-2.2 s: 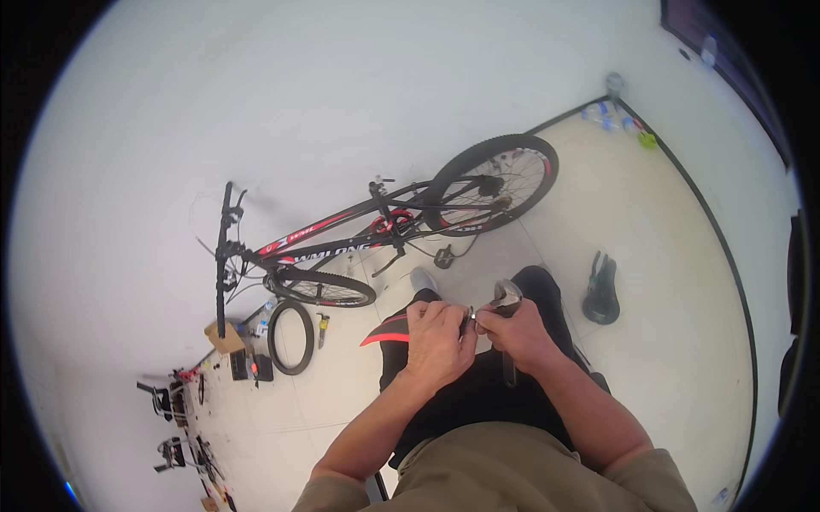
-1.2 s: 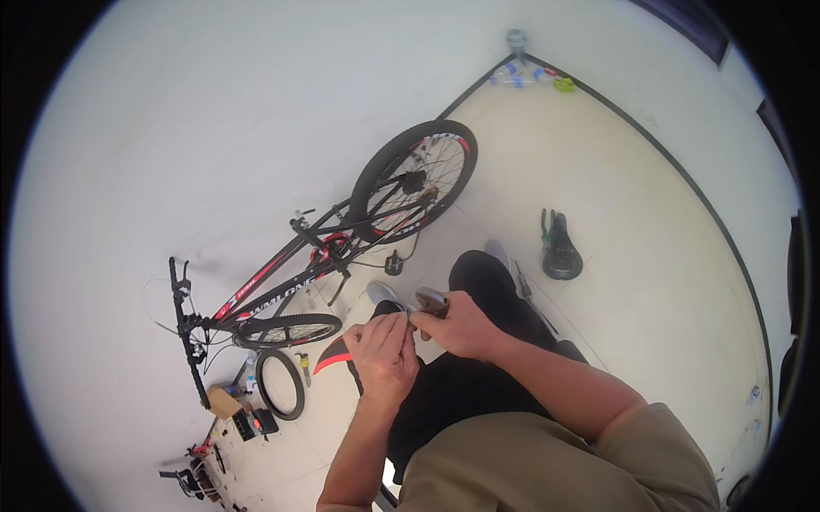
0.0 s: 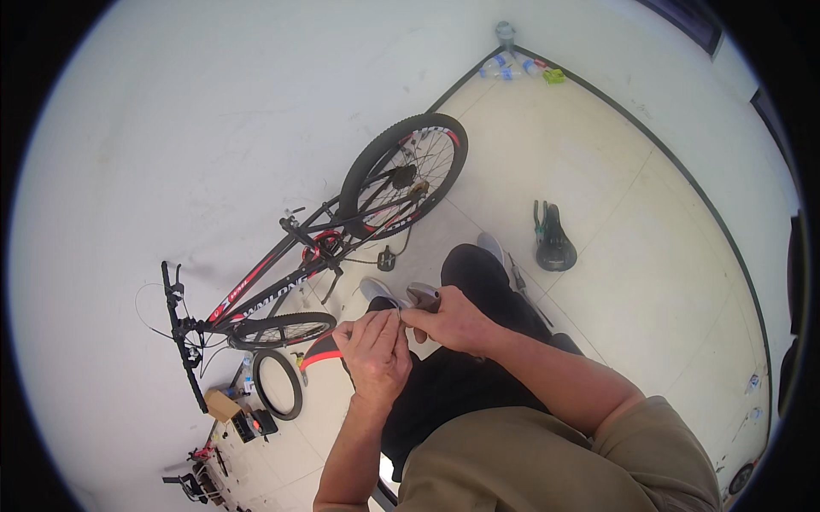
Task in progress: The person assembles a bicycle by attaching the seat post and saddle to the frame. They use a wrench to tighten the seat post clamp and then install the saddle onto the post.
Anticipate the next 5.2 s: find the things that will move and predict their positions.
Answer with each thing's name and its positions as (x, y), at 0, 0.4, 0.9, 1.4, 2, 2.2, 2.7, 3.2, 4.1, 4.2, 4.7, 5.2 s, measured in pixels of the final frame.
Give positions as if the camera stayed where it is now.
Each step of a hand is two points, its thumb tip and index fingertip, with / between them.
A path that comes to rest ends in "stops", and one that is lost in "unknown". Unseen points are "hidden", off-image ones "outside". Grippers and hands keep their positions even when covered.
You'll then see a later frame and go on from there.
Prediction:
right hand: (407, 321)/(414, 326) (409, 315)/(416, 326) (409, 315)/(420, 329) (408, 318)/(416, 325) (407, 318)/(415, 325) (408, 316)/(415, 322) (414, 307)/(418, 317) (414, 312)/(422, 321) (415, 313)/(421, 318) (416, 312)/(421, 317) (415, 309)/(418, 312) (414, 306)/(421, 311)

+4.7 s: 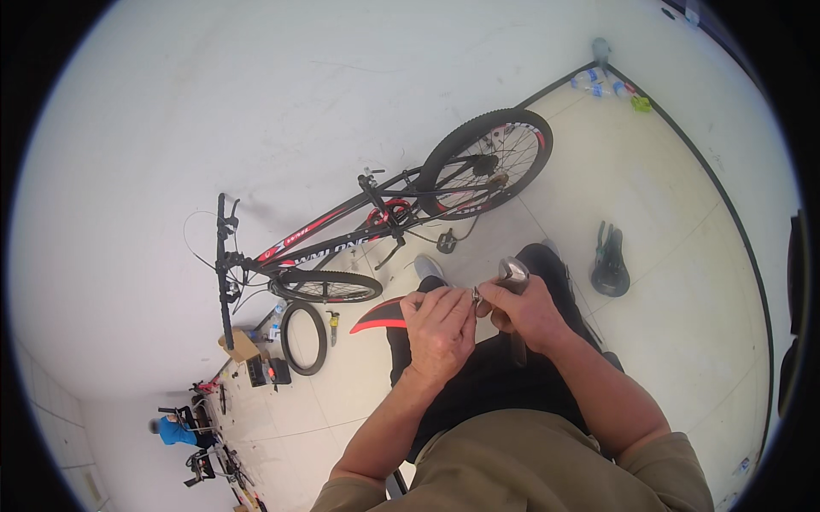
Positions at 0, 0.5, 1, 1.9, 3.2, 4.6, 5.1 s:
black and red bicycle mudguard: (391, 315) (391, 311) (398, 311) (415, 279) (409, 279) (422, 249) (421, 250)
adjustable wrench: (515, 307) (515, 305) (509, 295) (521, 278) (523, 299) (549, 280) (596, 316)
left hand: (470, 308)/(471, 293) (470, 305)/(471, 291) (464, 304)/(467, 291) (473, 280)/(477, 270) (485, 289)/(489, 275) (490, 267)/(495, 250) (487, 261)/(484, 242)
right hand: (484, 294)/(486, 298) (485, 291)/(489, 297) (477, 297)/(479, 298) (498, 270)/(497, 269) (498, 279)/(497, 281) (530, 259)/(529, 262) (613, 333)/(620, 351)

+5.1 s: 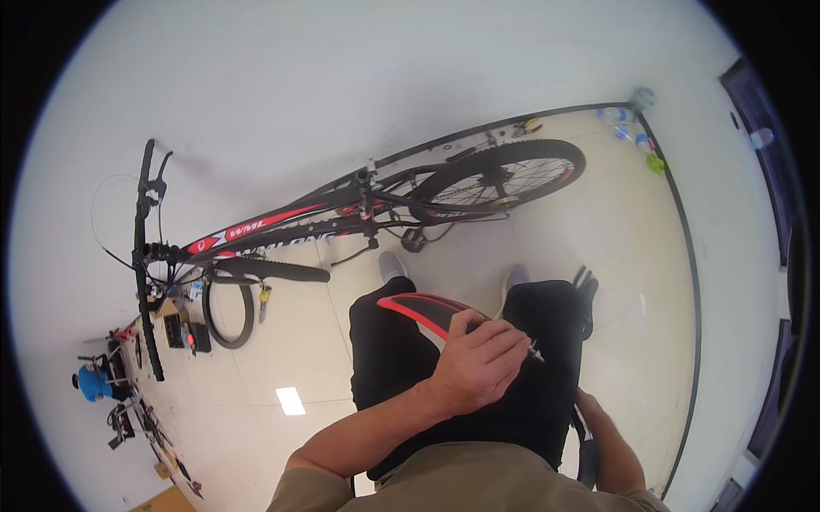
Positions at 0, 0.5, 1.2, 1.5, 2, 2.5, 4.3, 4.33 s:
black and red bicycle mudguard: (438, 315) (418, 304) (388, 339) (393, 347) (405, 345) (396, 342) (413, 338) (413, 339)
adjustable wrench: (570, 383) (571, 384) (615, 327) (538, 369) (537, 365) (532, 362) (535, 368) (536, 367)
left hand: (519, 356)/(529, 342) (500, 344)/(510, 331) (478, 335)/(487, 331) (476, 347)/(485, 340) (486, 348)/(496, 339) (479, 342)/(488, 333) (495, 347)/(505, 339) (496, 347)/(506, 338)
right hand: (571, 387)/(569, 401) (561, 374)/(560, 375) (592, 303)/(590, 312) (524, 342)/(514, 350) (513, 352)/(507, 345) (515, 365)/(499, 335) (519, 342)/(517, 348) (519, 343)/(518, 347)

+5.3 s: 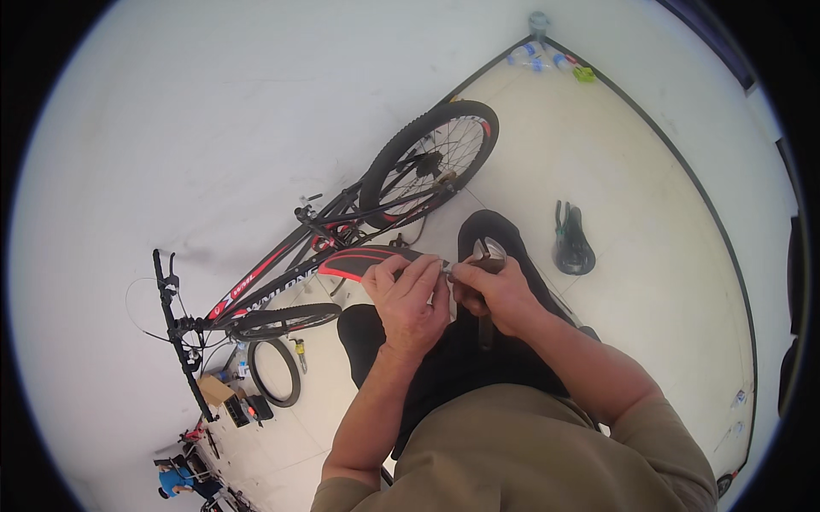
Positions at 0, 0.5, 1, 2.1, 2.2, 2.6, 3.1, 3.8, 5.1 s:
black and red bicycle mudguard: (370, 262) (366, 267) (371, 270) (359, 281) stops
adjustable wrench: (487, 292) (482, 298) (473, 296) (474, 281) (474, 281) (474, 279) (463, 276) (485, 294) (483, 294)
right hand: (458, 269)/(461, 278) (453, 275)/(452, 281) (443, 276)/(444, 281) (444, 271)/(446, 278) (442, 274)/(445, 280) (445, 271)/(445, 275) (439, 280)/(443, 276) (456, 271)/(460, 271) (457, 273)/(454, 271)

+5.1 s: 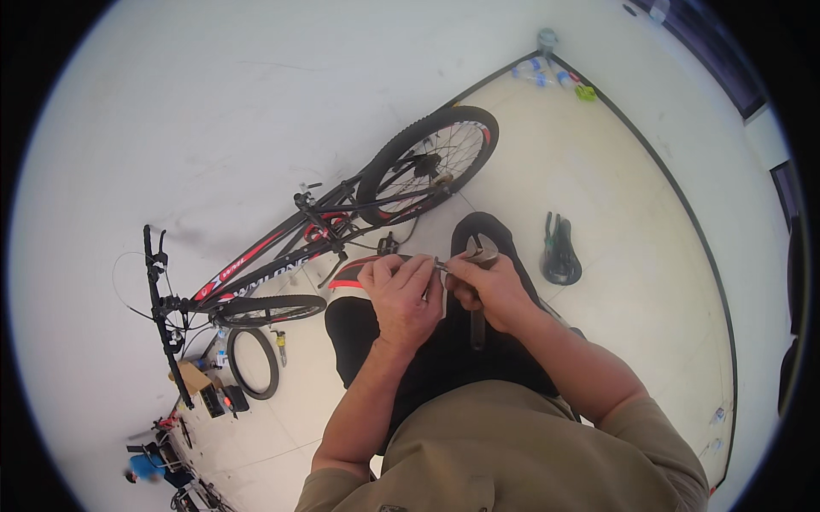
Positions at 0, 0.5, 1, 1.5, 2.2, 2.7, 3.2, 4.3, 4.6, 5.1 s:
black and red bicycle mudguard: (360, 271) (358, 277) (361, 280) (357, 283) (389, 269) (369, 278) (361, 305) (366, 295) (364, 294) (377, 286)
adjustable wrench: (478, 289) (478, 285) (480, 268) (477, 273) (478, 284) (489, 275) (508, 278) (585, 228) (568, 284) (566, 280)
left hand: (434, 275)/(432, 262) (434, 273)/(431, 262) (439, 272)/(434, 262) (434, 277)/(430, 266) (396, 275)/(391, 261) (375, 286)/(368, 272) (359, 304)/(351, 290) (304, 298)/(311, 285) (298, 290)/(308, 275) (308, 270)/(320, 259)
right hand: (454, 267)/(452, 265) (449, 269)/(452, 264) (449, 275)/(452, 266) (445, 272)/(450, 272) (450, 271)/(451, 265) (493, 231)/(484, 233) (510, 258)/(504, 244) (601, 219)/(599, 232) (574, 282)/(574, 289) (568, 288)/(566, 298)

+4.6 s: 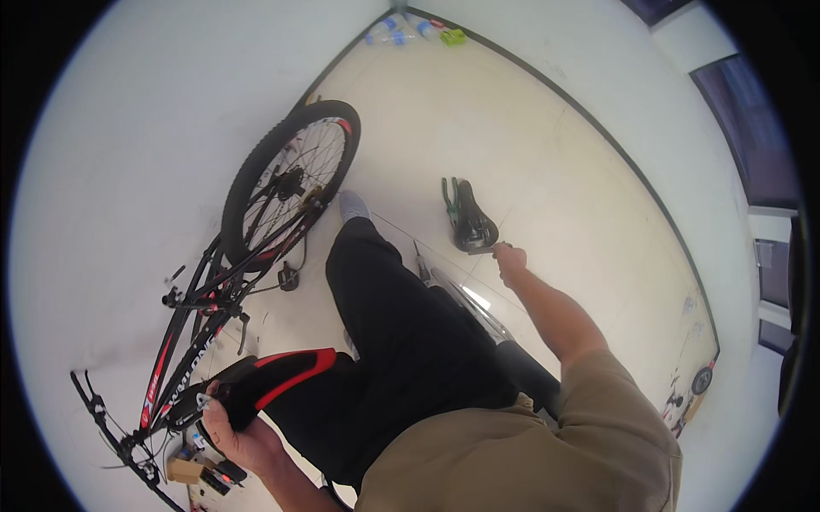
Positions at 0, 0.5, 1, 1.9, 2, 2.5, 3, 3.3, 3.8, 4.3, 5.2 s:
black and red bicycle mudguard: (272, 378) (281, 362) (279, 363) (282, 365) (282, 364) (277, 352) (253, 332) (256, 350) (257, 358) (256, 324) (262, 257)
adjustable wrench: (488, 250) (485, 245) (479, 243) (476, 238) (477, 237) hidden hidden hidden hidden hidden hidden
left hand: (210, 407)/(211, 385) (207, 387)/(214, 365) (202, 388)/(213, 365) (209, 385)/(218, 364) (210, 385)/(218, 364) (239, 365)/(235, 351) (247, 350)/(246, 334) (268, 374)/(265, 362) (285, 392)/(276, 378) (273, 390)/(262, 384) (282, 380)/(288, 374)
right hand: (494, 246)/(496, 254) (489, 252)/(491, 264) (479, 245)/(478, 256) (483, 231)/(482, 240) (483, 231)/(482, 240) (460, 241)/(449, 236) (278, 321)/(296, 362) (260, 357)/(280, 387) (271, 384)/(283, 390) (280, 391)/(283, 386) (277, 372)/(272, 360)

